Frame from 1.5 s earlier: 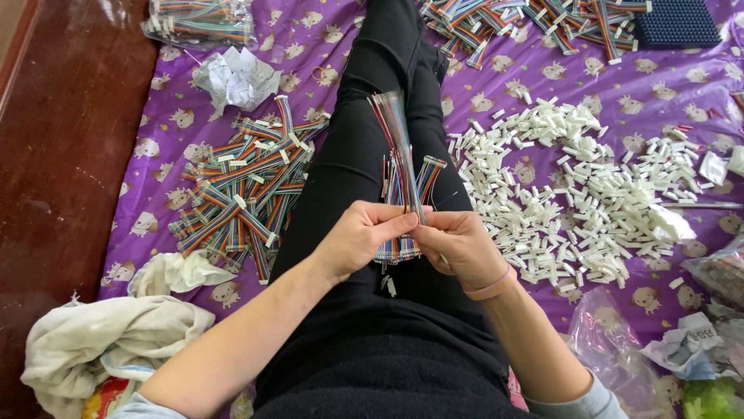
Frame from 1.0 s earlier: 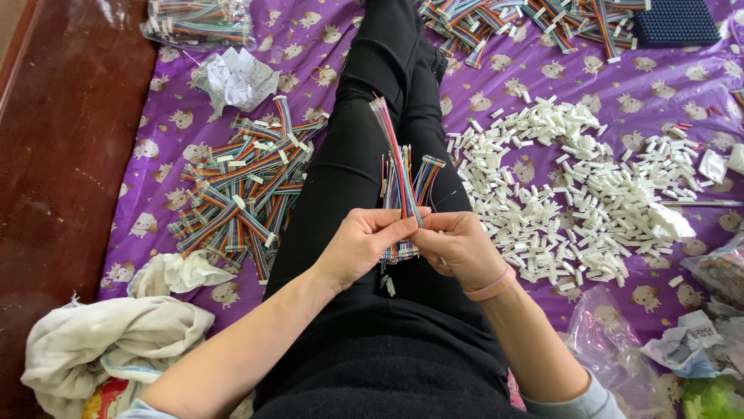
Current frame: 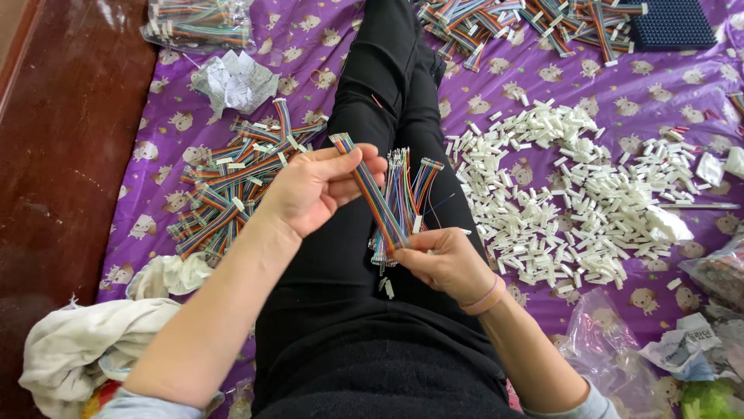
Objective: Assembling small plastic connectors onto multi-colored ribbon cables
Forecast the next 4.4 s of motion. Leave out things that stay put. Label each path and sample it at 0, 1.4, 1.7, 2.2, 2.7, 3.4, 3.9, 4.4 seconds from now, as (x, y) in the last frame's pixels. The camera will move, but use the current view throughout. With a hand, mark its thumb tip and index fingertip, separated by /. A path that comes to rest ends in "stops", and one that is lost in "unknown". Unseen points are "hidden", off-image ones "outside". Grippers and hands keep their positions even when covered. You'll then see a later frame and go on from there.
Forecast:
rainbow ribbon cable: (370, 193) (362, 263) (349, 269) (349, 260) (348, 267) (334, 263) stops
small white plastic connector: hidden hidden hidden hidden (400, 223) (404, 240) stops
handful of white connectors: hidden hidden hidden (434, 246) (432, 255) (452, 271) (453, 272) (432, 239)
left hand: (362, 154)/(374, 151) (411, 230)/(410, 228) (405, 238)/(403, 237) (403, 228)/(402, 230) (398, 249)/(401, 248) (392, 261)/(392, 260) (393, 260)/(393, 259) (388, 261)/(387, 259)
right hand: (394, 257)/(390, 253) (422, 197)/(413, 219) (407, 207)/(401, 217) (410, 207)/(398, 211) (410, 229)/(404, 216) (409, 246)/(402, 235) stops

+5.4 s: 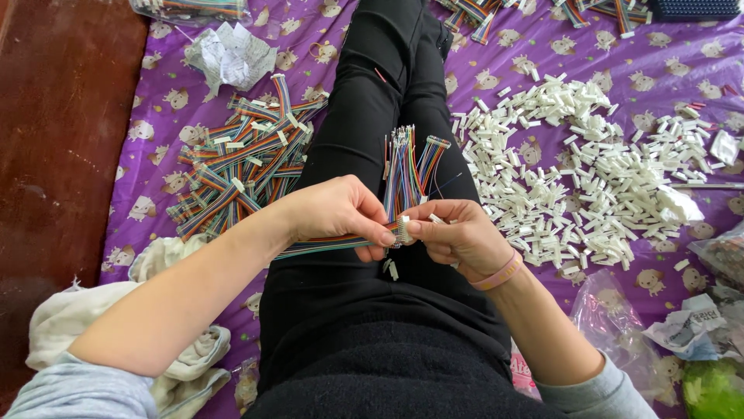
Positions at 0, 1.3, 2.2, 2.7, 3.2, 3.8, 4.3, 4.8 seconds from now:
rainbow ribbon cable: (334, 243) (341, 237) (339, 248) (364, 237) (385, 214) (303, 220) (229, 226) (229, 226)
small white plastic connector: (403, 228) (410, 225) (408, 231) (408, 224) (411, 210) hidden hidden hidden
handful of white connectors: (437, 220) (444, 224) (441, 226) (442, 223) (442, 216) (464, 207) (450, 226) (435, 246)
left hand: (391, 246)/(391, 243) (383, 224)/(390, 231) (395, 225)/(387, 235) (396, 230)/(394, 246) (396, 223)/(385, 232) (355, 209)/(341, 205) (391, 225)/(377, 235) (375, 178)/(399, 203)
right hand: (408, 229)/(404, 221) (411, 227)/(411, 220) (409, 233)/(408, 225) (408, 225)/(410, 218) (410, 214)/(410, 207) (454, 162)/(437, 177) (394, 227)/(399, 243) (402, 215)/(396, 228)

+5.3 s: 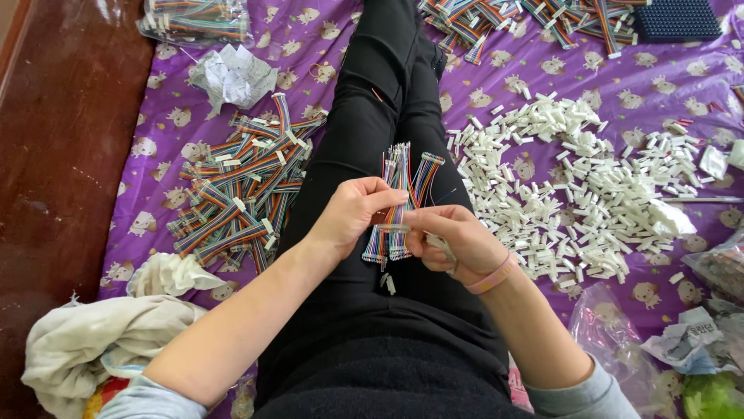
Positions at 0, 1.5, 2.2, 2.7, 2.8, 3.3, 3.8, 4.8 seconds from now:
rainbow ribbon cable: (398, 192) (388, 126) (376, 153) (388, 218) (388, 219) (386, 218) (385, 224) (366, 218)
handful of white connectors: (438, 244) hidden hidden hidden hidden hidden hidden (440, 202)
left hand: (408, 196)/(395, 204) (412, 159)/(422, 159) (375, 116)/(384, 117) (426, 185)/(422, 186) (416, 183)/(413, 184) (415, 185)/(413, 187) (426, 196)/(424, 196) (414, 193)/(412, 194)
right hand: (406, 216)/(400, 233) (409, 191)/(409, 195) (399, 213)/(401, 218) (424, 143)/(414, 152) (432, 148)/(415, 154) (427, 162)/(419, 165) (427, 161)/(421, 178) (434, 156)/(405, 171)

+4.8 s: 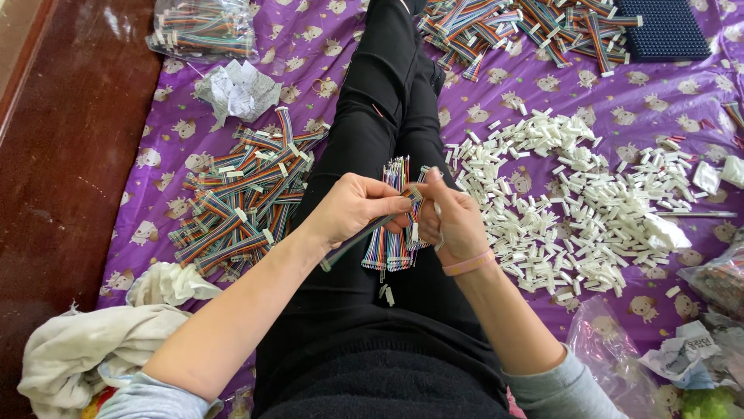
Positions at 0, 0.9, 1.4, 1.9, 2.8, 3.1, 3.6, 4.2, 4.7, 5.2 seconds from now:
rainbow ribbon cable: (366, 230) (369, 231) (363, 232) (349, 231) (344, 230) (342, 232) (343, 235) (345, 246) (378, 234) (392, 213)
small white plastic connector: hidden hidden (423, 212) (416, 215) (410, 217) (407, 219) (410, 222) (405, 224) (403, 225) (407, 212)
handful of white connectors: (438, 215) (440, 237) (453, 238) (457, 239) hidden hidden hidden (438, 225) (435, 227) hidden
left hand: (413, 207)/(411, 208) (411, 209)/(413, 209) (416, 225)/(418, 222) (404, 231)/(403, 229) (395, 232)/(394, 228) (396, 238)/(394, 233) (398, 238)/(396, 233) (397, 236)/(401, 239) (393, 233)/(392, 246) (397, 219)/(386, 227)
right hand: (433, 170)/(405, 185) (413, 211)/(404, 201) (418, 219)/(408, 204) (420, 221)/(411, 205) (412, 222)/(408, 206) (411, 223)/(405, 207) (413, 228)/(407, 211) (406, 229)/(405, 216) (402, 232)/(403, 220) (405, 215)/(403, 207)

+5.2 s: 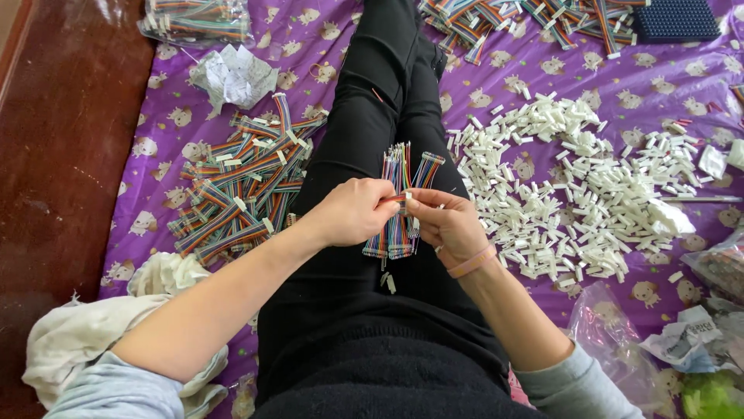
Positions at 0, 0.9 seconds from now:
rainbow ribbon cable: (393, 200) (246, 228)
small white plastic connector: (408, 199) (264, 188)
left hand: (398, 205)/(387, 214) (379, 224)/(374, 233)
right hand: (406, 202)/(404, 193) (405, 206)/(407, 226)

